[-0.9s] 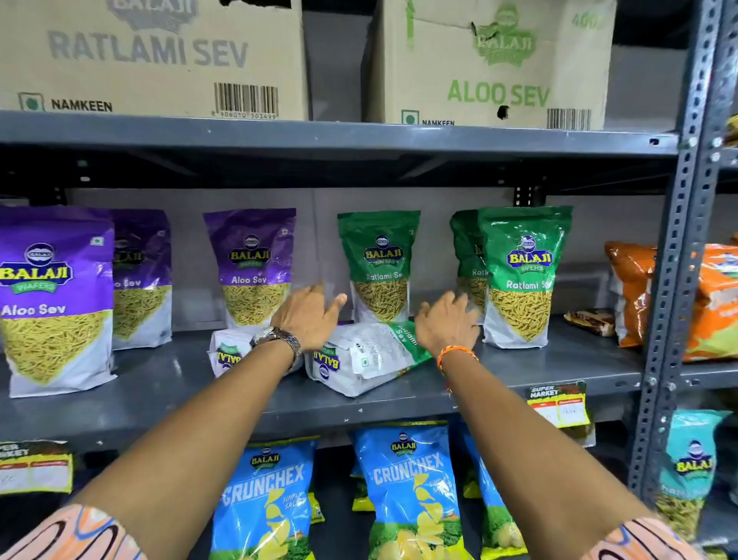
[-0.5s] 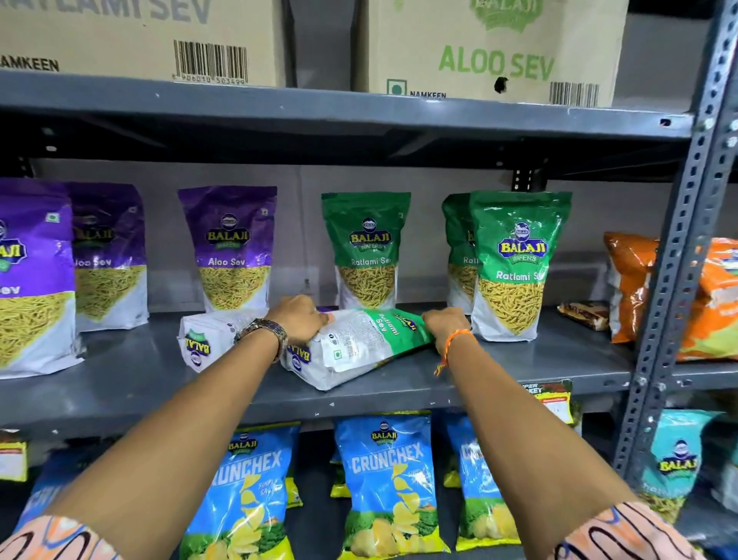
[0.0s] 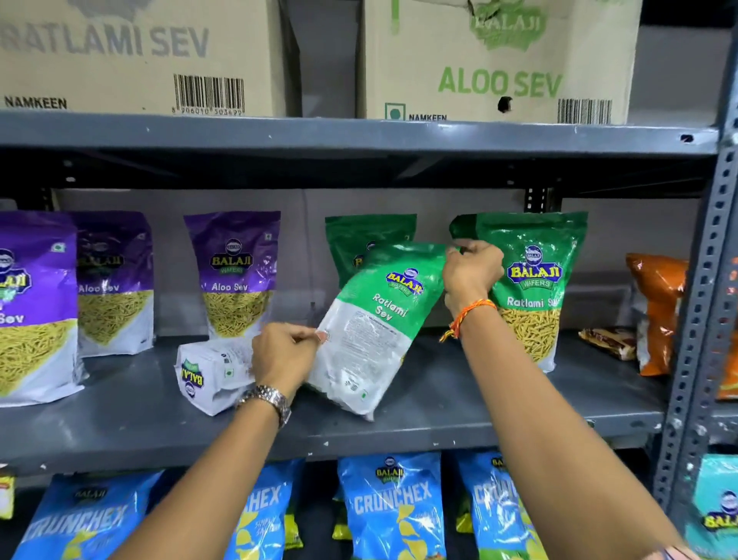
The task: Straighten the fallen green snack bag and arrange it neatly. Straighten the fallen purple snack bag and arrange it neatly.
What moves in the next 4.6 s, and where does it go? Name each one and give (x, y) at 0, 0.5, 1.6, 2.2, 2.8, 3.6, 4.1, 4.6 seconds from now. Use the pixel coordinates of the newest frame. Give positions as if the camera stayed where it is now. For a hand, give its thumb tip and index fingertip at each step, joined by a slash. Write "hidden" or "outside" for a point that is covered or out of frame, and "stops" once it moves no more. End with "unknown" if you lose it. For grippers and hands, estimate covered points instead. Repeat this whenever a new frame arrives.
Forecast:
green Ratlami Sev snack bag: (376, 326) (387, 303) (392, 301) stops
purple Aloo Sev snack bag: (231, 372) (231, 372) (231, 372) (231, 372) (246, 367) (230, 300) (212, 301) (220, 301)
left hand: (321, 334)/(321, 334) (377, 356)/(353, 339) (371, 309)/(378, 314) (265, 304)/(257, 309) (199, 365)/(199, 368) (197, 361)/(173, 334) (134, 288)/(192, 316) (201, 361)/(186, 338)
right hand: (453, 249)/(453, 241) (436, 225)/(424, 236) (427, 332)/(406, 332) (337, 349)/(334, 345) (268, 329)/(265, 326) (261, 306)/(264, 301) (200, 356)/(209, 349) (229, 352)/(241, 331)

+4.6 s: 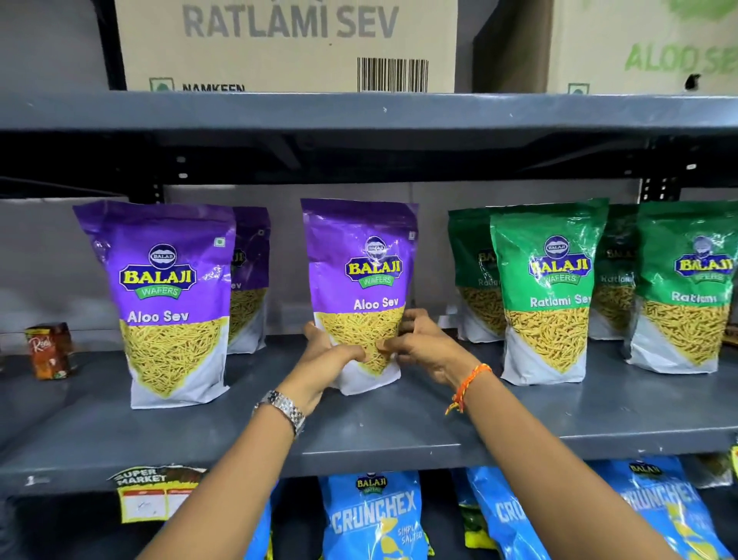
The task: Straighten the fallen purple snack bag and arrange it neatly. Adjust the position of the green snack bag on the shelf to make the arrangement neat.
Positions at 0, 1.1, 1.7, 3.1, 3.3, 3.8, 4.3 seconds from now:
green Ratlami Sev snack bag: (549, 293) (549, 293) (549, 293) (549, 293) (541, 293) (570, 307) (619, 306)
purple Aloo Sev snack bag: (362, 296) (360, 308) (368, 311) stops
purple Aloo Sev snack bag: (170, 304) (170, 304) (177, 303) (191, 332) (191, 332) (191, 332) hidden
left hand: (371, 358)/(338, 335) (349, 423)/(305, 350) (184, 393)/(151, 357) (532, 353)/(495, 313) (557, 372)/(504, 329) (562, 399)/(546, 351) (648, 371)/(597, 333)
right hand: (382, 349)/(385, 327) (368, 406)/(390, 353) (164, 342)/(195, 328) (601, 290)/(644, 274) (575, 336)/(589, 305) (585, 364)/(590, 345) (697, 328)/(723, 305)

